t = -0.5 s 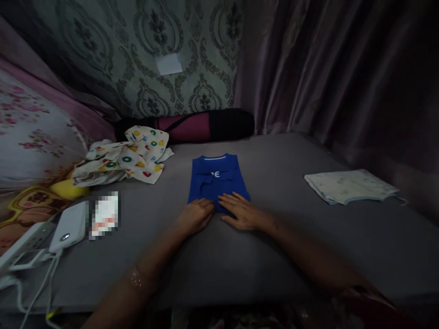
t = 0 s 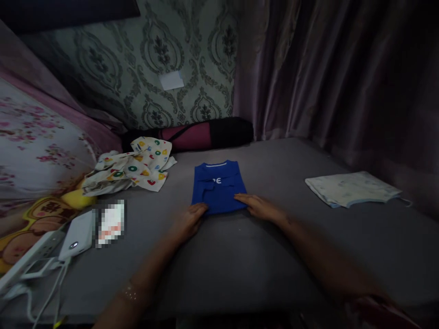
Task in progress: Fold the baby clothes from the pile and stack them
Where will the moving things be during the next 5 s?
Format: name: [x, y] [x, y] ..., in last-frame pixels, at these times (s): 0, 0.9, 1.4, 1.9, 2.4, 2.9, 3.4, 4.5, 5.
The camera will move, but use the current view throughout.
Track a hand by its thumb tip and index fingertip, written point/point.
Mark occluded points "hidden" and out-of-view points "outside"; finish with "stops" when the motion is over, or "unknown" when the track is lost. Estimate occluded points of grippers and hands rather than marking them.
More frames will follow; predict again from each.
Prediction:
blue baby T-shirt: [219, 187] [222, 210] [223, 198] stops
left hand: [200, 218]/[210, 209] [192, 223]/[195, 220] [197, 187]/[199, 188] [199, 186]/[197, 188] [202, 184]/[199, 181] [218, 193]/[215, 185] [215, 191]/[207, 183] [215, 196]/[211, 187] [215, 189]/[212, 190]
right hand: [250, 207]/[233, 198] [255, 219]/[247, 218] [243, 182]/[243, 184] [243, 180]/[245, 180] [239, 179]/[240, 178] [220, 194]/[218, 185] [227, 188]/[230, 179] [222, 196]/[223, 185] [223, 191]/[222, 188]

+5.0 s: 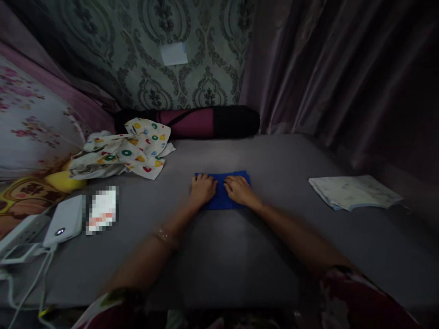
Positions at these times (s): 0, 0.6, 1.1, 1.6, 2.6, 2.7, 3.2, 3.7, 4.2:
blue baby T-shirt: [221, 190] [222, 191] [220, 176] [222, 189] stops
left hand: [216, 182]/[213, 182] [208, 182]/[206, 178] [203, 167]/[201, 161] [192, 208]/[210, 199] [219, 188]/[216, 178] [219, 188]/[215, 177] [216, 184]/[209, 175] [208, 183]/[200, 175] [220, 188]/[218, 178]
right hand: [225, 184]/[223, 182] [238, 178]/[238, 177] [244, 165]/[241, 159] [257, 202]/[242, 201] [223, 190]/[220, 179] [223, 189]/[221, 179] [229, 183]/[231, 173] [235, 182]/[239, 172] [223, 189]/[221, 178]

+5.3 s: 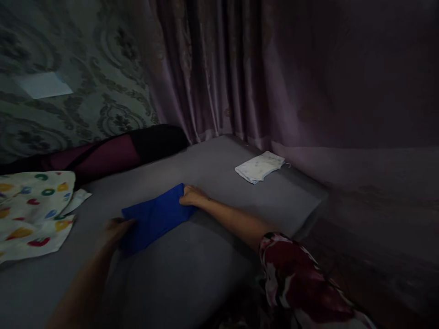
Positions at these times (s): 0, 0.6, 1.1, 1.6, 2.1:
blue baby T-shirt: [156, 218] [182, 197] [250, 163] [261, 162] [257, 167]
right hand: [182, 202]/[182, 200] [207, 180]/[202, 176] [268, 156]/[261, 150] [276, 152]/[269, 147] [273, 159]/[269, 155]

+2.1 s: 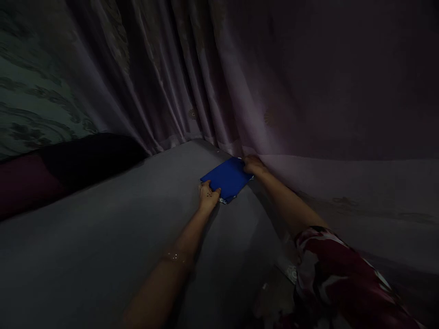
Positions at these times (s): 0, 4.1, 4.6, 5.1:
blue baby T-shirt: [227, 178] [157, 209] stops
right hand: [244, 168]/[240, 163] outside/[28, 301] outside/[28, 302] outside/[19, 307]

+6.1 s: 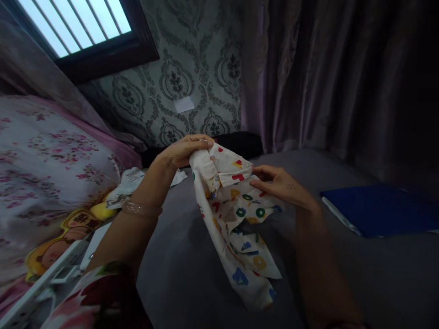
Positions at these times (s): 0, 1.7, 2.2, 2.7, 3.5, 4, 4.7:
white baby shirt with colorful letter print: [235, 212] [192, 148] [209, 182] [209, 171] [221, 196] [218, 195] hidden
left hand: [215, 146]/[214, 146] [173, 137]/[175, 140] [172, 134]/[174, 134] [181, 128]/[178, 127] [185, 178]/[189, 178] [187, 182]/[190, 185] outside
right hand: [250, 180]/[248, 177] [244, 106]/[241, 109] [244, 112]/[242, 115] [245, 116]/[240, 115] [237, 142]/[241, 141] [256, 135]/[256, 137] unknown

